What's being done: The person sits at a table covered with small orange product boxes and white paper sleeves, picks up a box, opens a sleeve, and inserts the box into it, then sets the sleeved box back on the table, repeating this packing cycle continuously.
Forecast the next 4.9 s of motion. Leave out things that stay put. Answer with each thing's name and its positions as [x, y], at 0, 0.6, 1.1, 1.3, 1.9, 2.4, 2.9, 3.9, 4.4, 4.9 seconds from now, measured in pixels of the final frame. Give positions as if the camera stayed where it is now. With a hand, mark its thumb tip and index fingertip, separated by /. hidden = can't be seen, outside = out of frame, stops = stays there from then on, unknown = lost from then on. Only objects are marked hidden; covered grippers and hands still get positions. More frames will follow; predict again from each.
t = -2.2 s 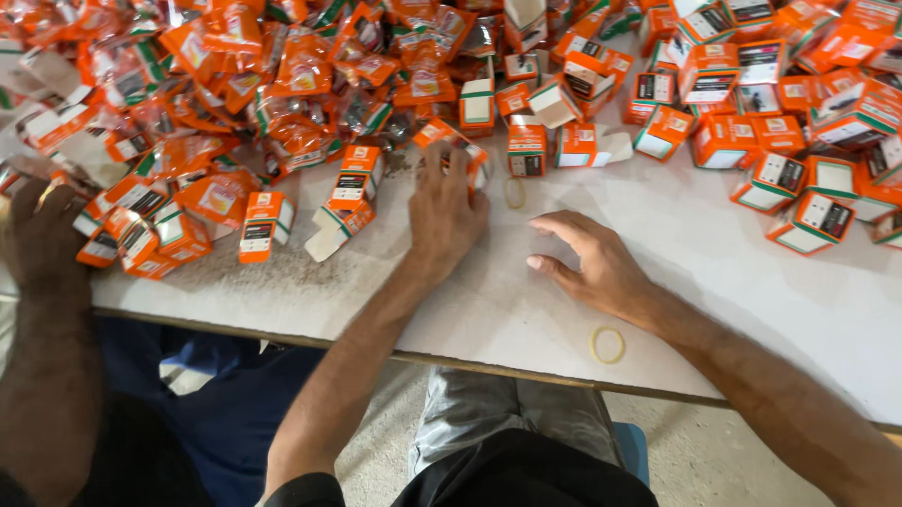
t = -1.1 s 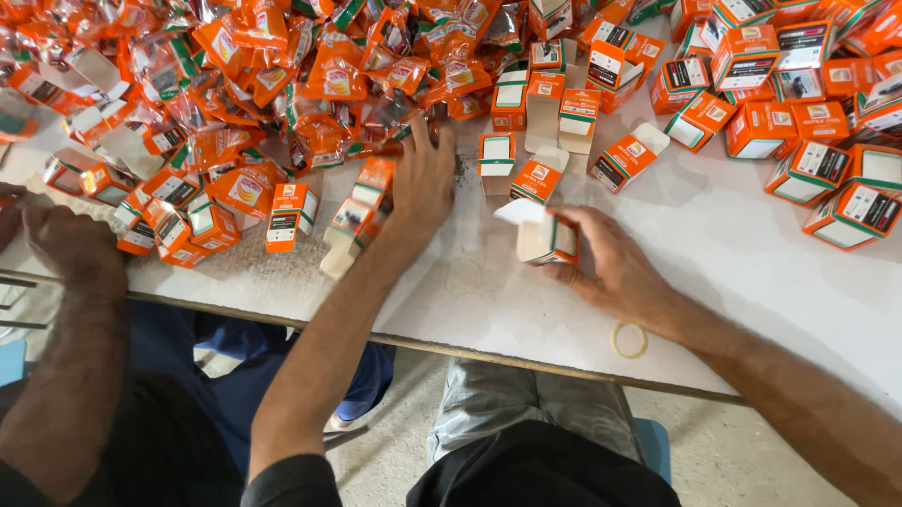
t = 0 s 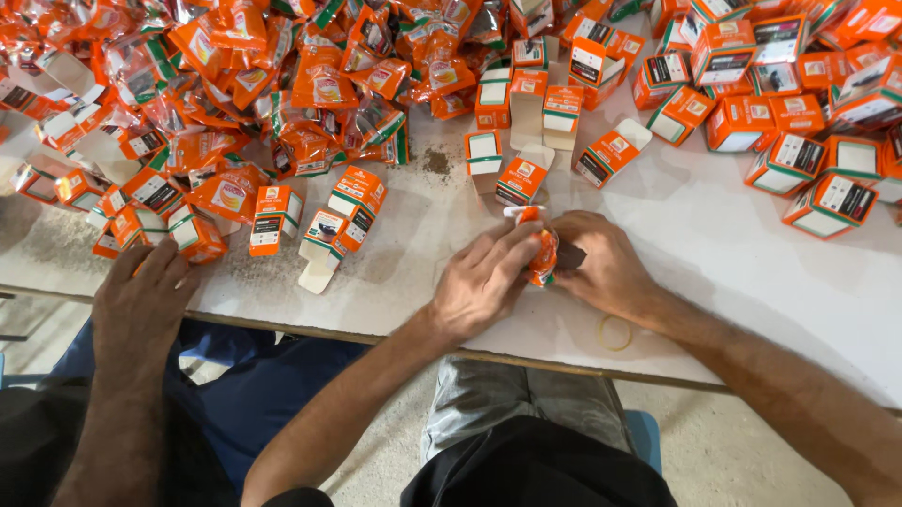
small orange box: [530, 225] [524, 243] [522, 246] [523, 251] [528, 253] [533, 258] hidden hidden hidden hidden
small orange box: [521, 177] [521, 177] [521, 177] [521, 177] [521, 177] [521, 177] [529, 162] [537, 224] [538, 224] [544, 247]
orange plastic packet: hidden hidden hidden hidden hidden hidden hidden [426, 153] [441, 154] [533, 225]
left hand: [528, 268]/[538, 228] [529, 246]/[525, 218] [524, 244]/[519, 224] [507, 246]/[517, 234] [524, 276]/[527, 250] [510, 290]/[530, 271] [546, 203]/[554, 157] [429, 186]/[433, 158] [439, 177]/[433, 125] [522, 272]/[532, 244]
right hand: [551, 273]/[542, 235] [528, 291]/[534, 239] [533, 286]/[534, 242] [531, 286]/[529, 246] [533, 280]/[553, 238] [532, 281]/[541, 266] [581, 222]/[598, 184] [544, 259]/[550, 207] [542, 258]/[551, 207] [542, 271]/[541, 232]

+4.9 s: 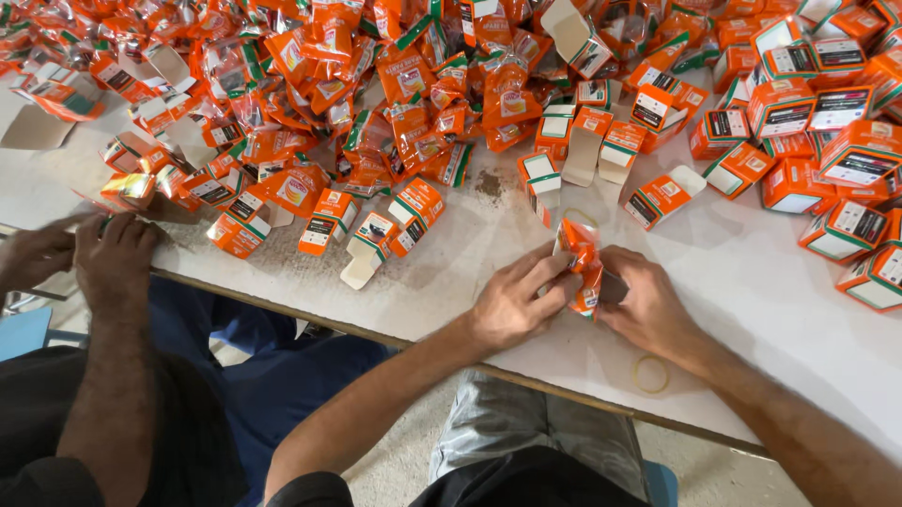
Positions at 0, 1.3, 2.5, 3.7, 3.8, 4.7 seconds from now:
small orange box: [586, 282] [575, 259] [573, 269] [586, 289] [594, 261] [814, 144]
small orange box: [540, 176] [540, 176] [540, 176] [540, 176] [540, 176] [579, 250]
orange plastic packet: [447, 163] [447, 163] [447, 163] [447, 163] [447, 163] [445, 145]
left hand: [561, 303]/[577, 277] [577, 277]/[562, 252] [557, 253]/[568, 258] [563, 309]/[579, 287] [561, 299]/[565, 262] [449, 181]/[460, 151]
right hand: [581, 306]/[584, 267] [566, 307]/[585, 259] [576, 307]/[581, 271] [587, 308]/[589, 269] [612, 289]/[607, 257] [575, 284]/[594, 239]

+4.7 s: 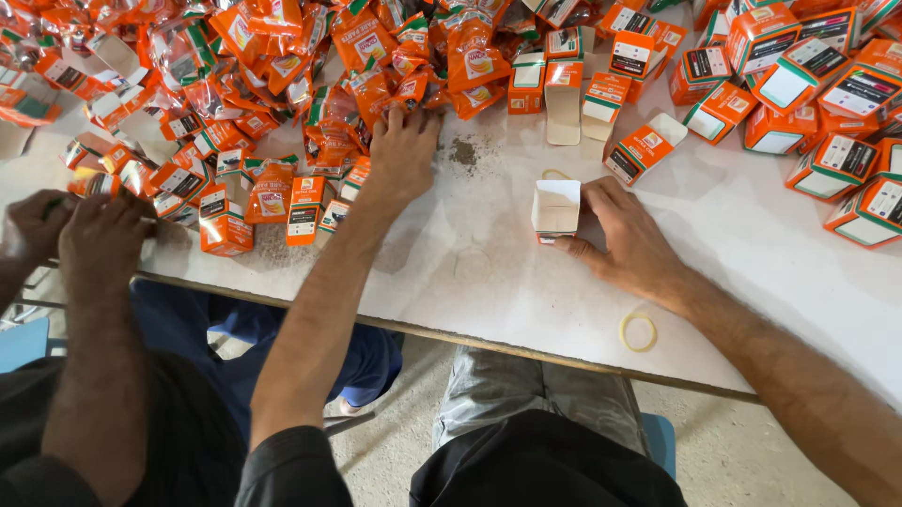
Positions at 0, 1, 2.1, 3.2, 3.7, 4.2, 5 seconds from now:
small orange box: [557, 211] [560, 229] [562, 215] [570, 231] [566, 227] [651, 193] [836, 120]
small orange box: [603, 103] [603, 103] [603, 103] [603, 103] [603, 103] [603, 103] [629, 103]
orange plastic packet: [413, 113] [503, 198] [558, 220] hidden hidden hidden hidden
left hand: [424, 151]/[431, 117] [508, 219]/[508, 190] [565, 220]/[523, 166] [557, 217]/[570, 192] [557, 247]/[563, 225] [555, 262]/[573, 239] [635, 169]/[618, 130]
right hand: [557, 246]/[574, 198] [560, 262]/[572, 219] [560, 259]/[574, 213] [573, 255]/[580, 220] [570, 253]/[599, 211] [588, 258]/[581, 216] [627, 194]/[648, 189]

